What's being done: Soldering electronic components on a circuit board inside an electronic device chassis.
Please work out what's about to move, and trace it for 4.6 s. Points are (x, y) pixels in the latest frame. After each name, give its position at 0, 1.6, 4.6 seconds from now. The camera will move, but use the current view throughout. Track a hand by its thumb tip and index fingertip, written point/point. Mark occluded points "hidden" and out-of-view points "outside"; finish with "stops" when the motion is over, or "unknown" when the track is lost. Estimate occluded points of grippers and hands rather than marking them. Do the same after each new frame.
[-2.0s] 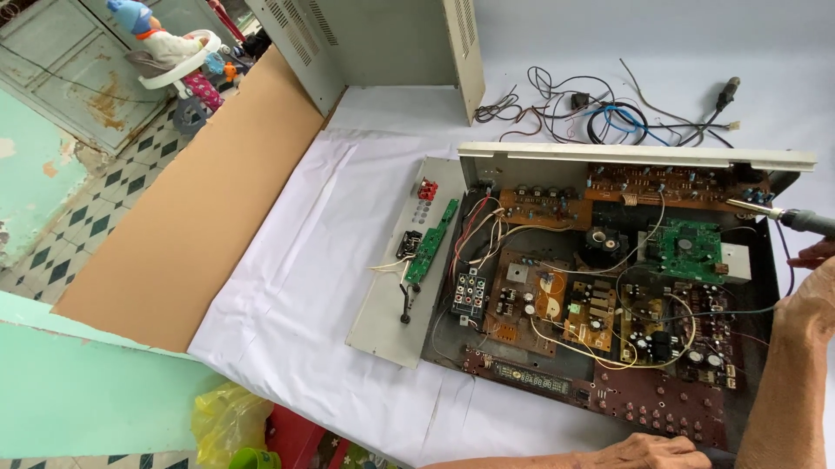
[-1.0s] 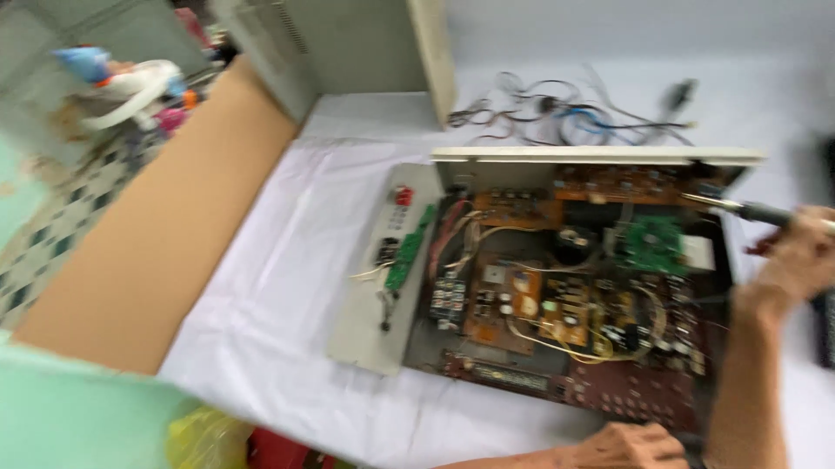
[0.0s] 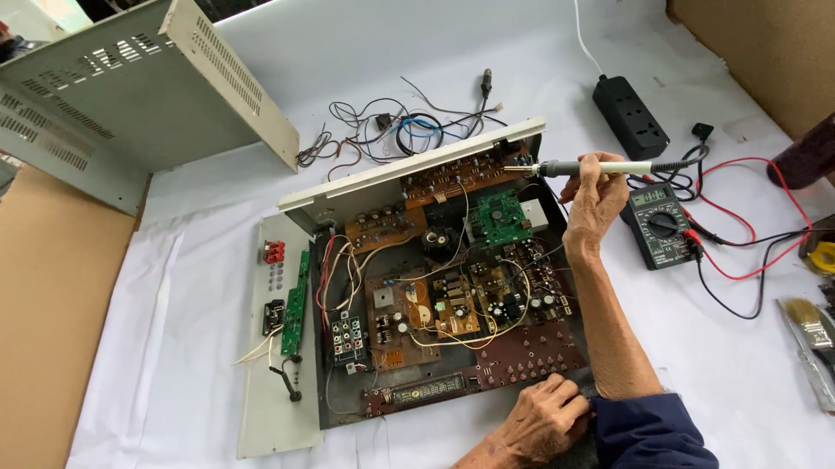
white and gray soldering iron: (587, 168) (562, 168) hidden

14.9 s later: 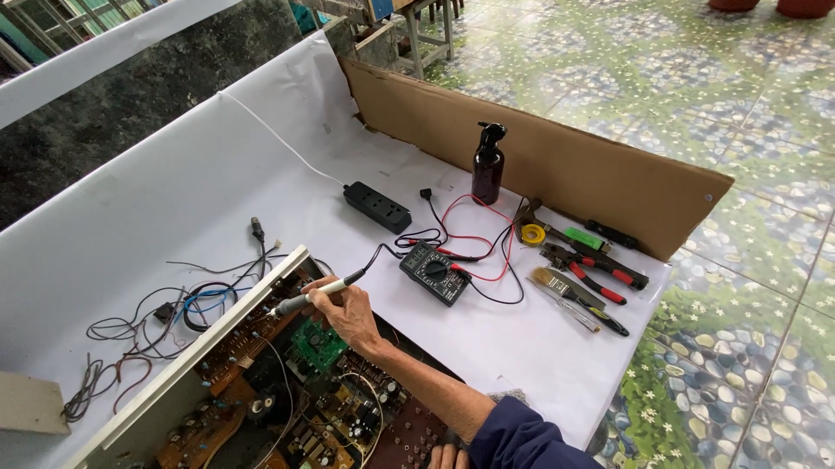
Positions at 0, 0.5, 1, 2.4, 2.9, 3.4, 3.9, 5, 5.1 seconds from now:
white and gray soldering iron: (313, 296) (316, 293) (306, 304) (296, 318) stops
right hand: (311, 292)/(304, 291) (314, 289)/(307, 290) (323, 289)/(317, 285) (294, 312)/(289, 313) stops

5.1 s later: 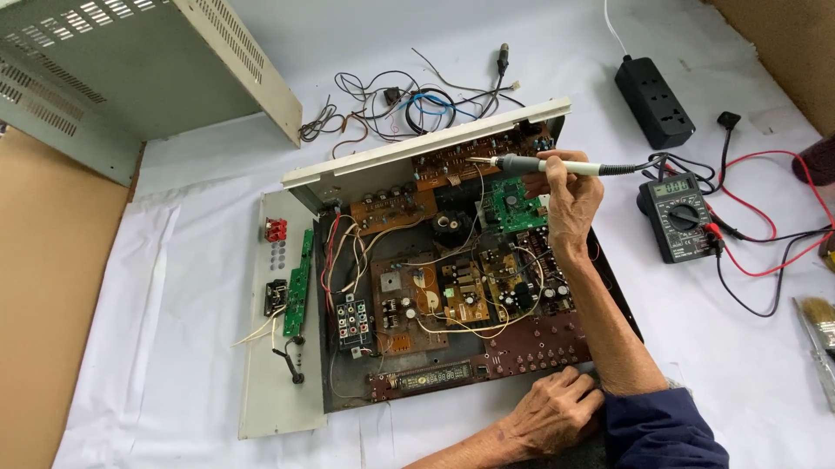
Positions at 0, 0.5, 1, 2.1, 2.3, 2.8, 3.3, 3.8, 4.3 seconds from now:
left hand: (594, 397)/(592, 400) (597, 398)/(593, 400) (595, 396)/(593, 398) (593, 372)/(586, 363) (608, 407)/(596, 394) (606, 402)/(602, 402) stops
right hand: (550, 158)/(540, 158) (549, 160)/(538, 159) (548, 160)/(537, 159) (549, 154)/(537, 154) (552, 158)/(542, 155) (570, 158)/(556, 158) (562, 160)/(551, 160) (557, 160)/(544, 160) (554, 161)/(542, 162)

